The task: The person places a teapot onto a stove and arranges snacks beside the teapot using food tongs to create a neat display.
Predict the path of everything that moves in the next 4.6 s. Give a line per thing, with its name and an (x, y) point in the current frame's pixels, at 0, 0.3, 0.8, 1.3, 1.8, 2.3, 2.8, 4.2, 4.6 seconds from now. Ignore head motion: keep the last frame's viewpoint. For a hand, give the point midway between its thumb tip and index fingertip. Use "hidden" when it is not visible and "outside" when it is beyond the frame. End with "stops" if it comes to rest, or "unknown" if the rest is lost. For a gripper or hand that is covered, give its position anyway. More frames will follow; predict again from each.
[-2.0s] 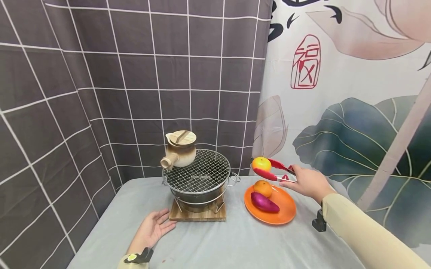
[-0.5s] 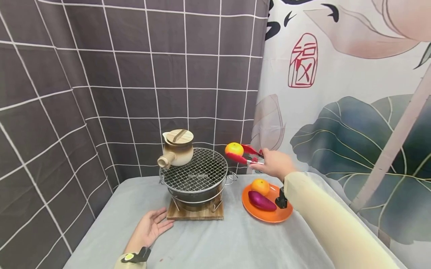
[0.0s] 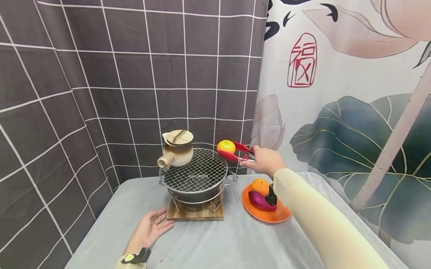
red food tongs: (238, 153) (232, 153) (223, 154) (217, 156) (214, 154) (215, 157) (215, 157) (248, 158) (260, 165)
orange: (226, 148) (220, 149) (212, 150) (206, 151) stops
right hand: (250, 161) (244, 160) (235, 162) (229, 163) (226, 163) (227, 164) (227, 164) (260, 166) (271, 173)

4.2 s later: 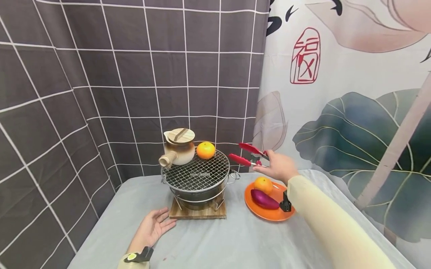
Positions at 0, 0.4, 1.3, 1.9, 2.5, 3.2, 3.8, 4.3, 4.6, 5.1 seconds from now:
red food tongs: (251, 156) (262, 163) (273, 179) (275, 183) (276, 188) (277, 190) (277, 187) (276, 183) (275, 178) (273, 173)
orange: (263, 186) (263, 186) (263, 186) (263, 186) (263, 186) (263, 185) (262, 184) (262, 179) (261, 176) (259, 170)
right hand: (263, 165) (274, 171) (284, 185) (286, 189) (287, 193) (288, 195) (287, 193) (286, 189) (285, 185) (284, 180)

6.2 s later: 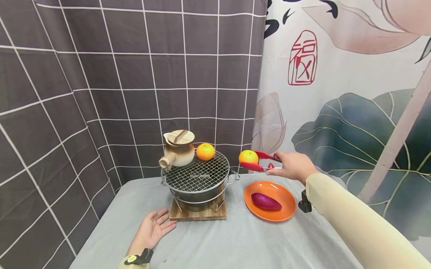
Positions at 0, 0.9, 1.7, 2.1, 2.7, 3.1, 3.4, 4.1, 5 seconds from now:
red food tongs: (263, 162) (255, 158) (243, 158) (240, 159) (234, 162) (232, 164) (232, 164) (232, 165) (241, 162)
orange: (249, 158) (241, 155) (229, 155) (225, 156) (219, 160) (218, 162) stops
right hand: (274, 168) (267, 163) (257, 164) (252, 162) (246, 165) (245, 167) (245, 167) (244, 168) (254, 168)

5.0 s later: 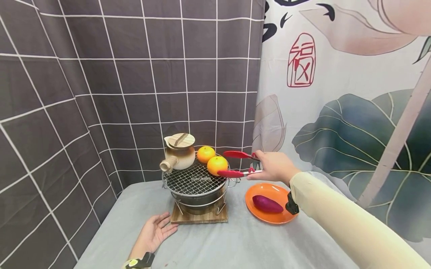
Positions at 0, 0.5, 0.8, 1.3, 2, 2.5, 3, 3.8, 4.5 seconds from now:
red food tongs: (241, 164) (254, 166) (265, 169) (278, 180) (284, 197) (285, 203) (285, 206) (284, 197) (283, 180)
purple sweet potato: (267, 204) (267, 204) (267, 204) (267, 204) (267, 204) (267, 204) (267, 204) (268, 195) (264, 178)
right hand: (255, 170) (268, 170) (279, 176) (291, 186) (297, 202) (298, 208) (297, 211) (298, 201) (297, 185)

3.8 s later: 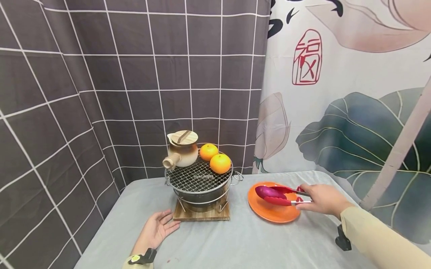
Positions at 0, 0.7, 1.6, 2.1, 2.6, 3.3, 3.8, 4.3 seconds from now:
red food tongs: (288, 197) (286, 180) (277, 160) (269, 155) (258, 153) (239, 162) (230, 168) (221, 172)
purple sweet potato: (271, 194) (268, 177) (257, 158) (250, 154) (237, 153) (218, 162) (209, 169) (201, 174)
right hand: (301, 201) (300, 185) (291, 166) (284, 160) (272, 158) (253, 163) (243, 170) (233, 175)

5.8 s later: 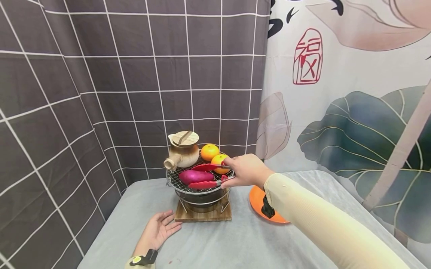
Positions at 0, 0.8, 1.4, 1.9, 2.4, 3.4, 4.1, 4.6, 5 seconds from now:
red food tongs: (214, 176) (218, 171) (232, 161) (251, 156) (267, 156) (297, 166) (311, 175) (316, 186) (317, 189)
right hand: (228, 178) (231, 171) (246, 164) (263, 163) (280, 164) (312, 175) (327, 187) (330, 199) (331, 203)

